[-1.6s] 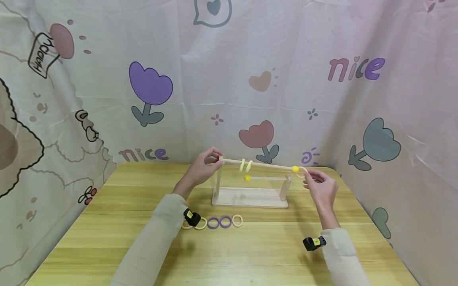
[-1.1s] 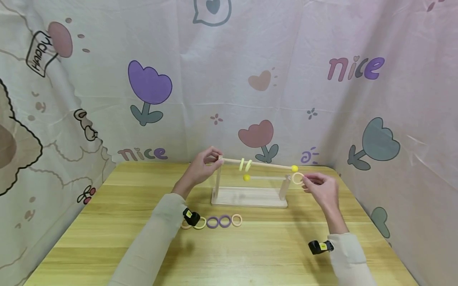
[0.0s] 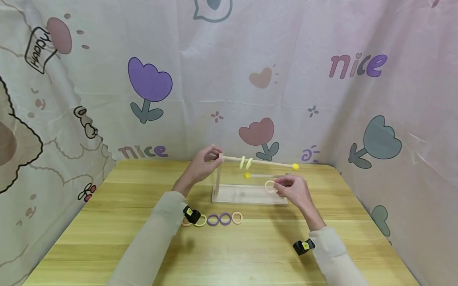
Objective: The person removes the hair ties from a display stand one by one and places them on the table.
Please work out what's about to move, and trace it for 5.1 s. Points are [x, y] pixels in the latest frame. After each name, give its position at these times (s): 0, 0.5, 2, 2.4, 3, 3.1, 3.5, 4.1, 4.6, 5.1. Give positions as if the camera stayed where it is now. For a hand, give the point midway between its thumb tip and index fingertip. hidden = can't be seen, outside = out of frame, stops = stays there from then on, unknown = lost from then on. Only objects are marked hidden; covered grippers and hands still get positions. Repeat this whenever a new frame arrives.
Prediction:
peach hair tie: [270, 187] [263, 192] [253, 207] [251, 211] [249, 214] [249, 214] [248, 215] [248, 216] [248, 217] [248, 208]
right hand: [272, 185] [263, 191] [252, 205] [250, 209] [248, 212] [248, 212] [246, 214] [247, 215] [246, 216] [247, 201]

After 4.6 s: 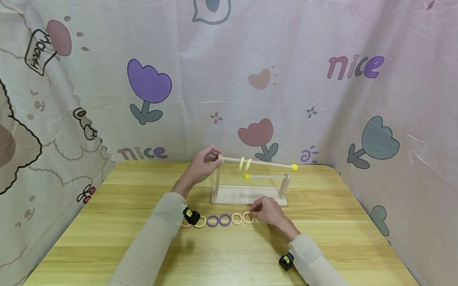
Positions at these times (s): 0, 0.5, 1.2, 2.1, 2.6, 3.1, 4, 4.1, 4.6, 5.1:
peach hair tie: [248, 218] [247, 208] [240, 211] [241, 212] [246, 216] [249, 219] stops
yellow hair tie: [248, 164] [248, 164] [248, 164] [248, 164] [248, 164] [248, 164] [248, 164] [248, 164] [248, 164] [258, 164]
right hand: [246, 217] [247, 201] [241, 210] [240, 212] [247, 215] [249, 218] [248, 178] [247, 175] [242, 168] [255, 167]

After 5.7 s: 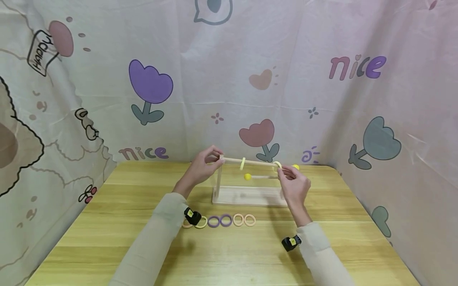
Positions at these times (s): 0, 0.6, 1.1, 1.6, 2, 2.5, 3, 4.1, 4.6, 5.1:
yellow hair tie: [277, 167] [290, 169] [295, 168] [296, 168] [296, 173] [298, 180] [281, 195] [264, 218] stops
right hand: [277, 168] [293, 169] [298, 167] [299, 167] [300, 172] [301, 180] [282, 194] [261, 217] [260, 215] [255, 184]

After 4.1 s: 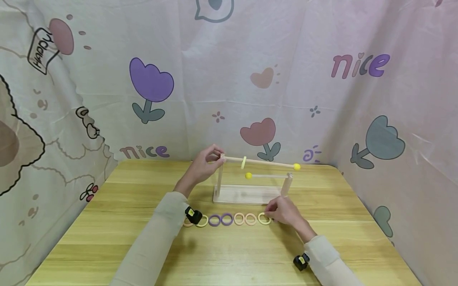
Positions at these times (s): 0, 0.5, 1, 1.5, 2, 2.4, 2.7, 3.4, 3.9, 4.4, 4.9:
yellow hair tie: [243, 162] [243, 162] [243, 162] [243, 162] [244, 161] [244, 162] [250, 162] [274, 162] [289, 164] [298, 167] [302, 168]
right hand: [262, 217] [261, 214] [256, 184] [243, 169] [242, 166] [243, 166] [250, 165] [274, 165] [291, 167] [301, 169] [305, 170]

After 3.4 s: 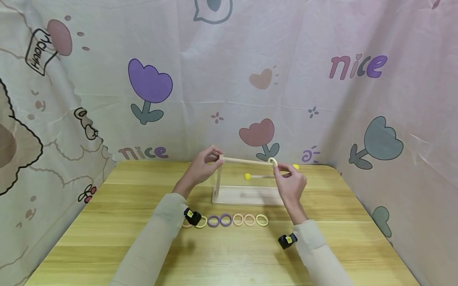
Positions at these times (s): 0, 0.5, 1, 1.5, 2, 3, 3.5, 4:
yellow hair tie: [273, 163] [288, 165] [296, 168] [301, 168] [302, 177] [280, 206] [275, 218] [274, 219]
right hand: [273, 166] [290, 168] [300, 170] [304, 170] [306, 178] [279, 205] [273, 216] [270, 217]

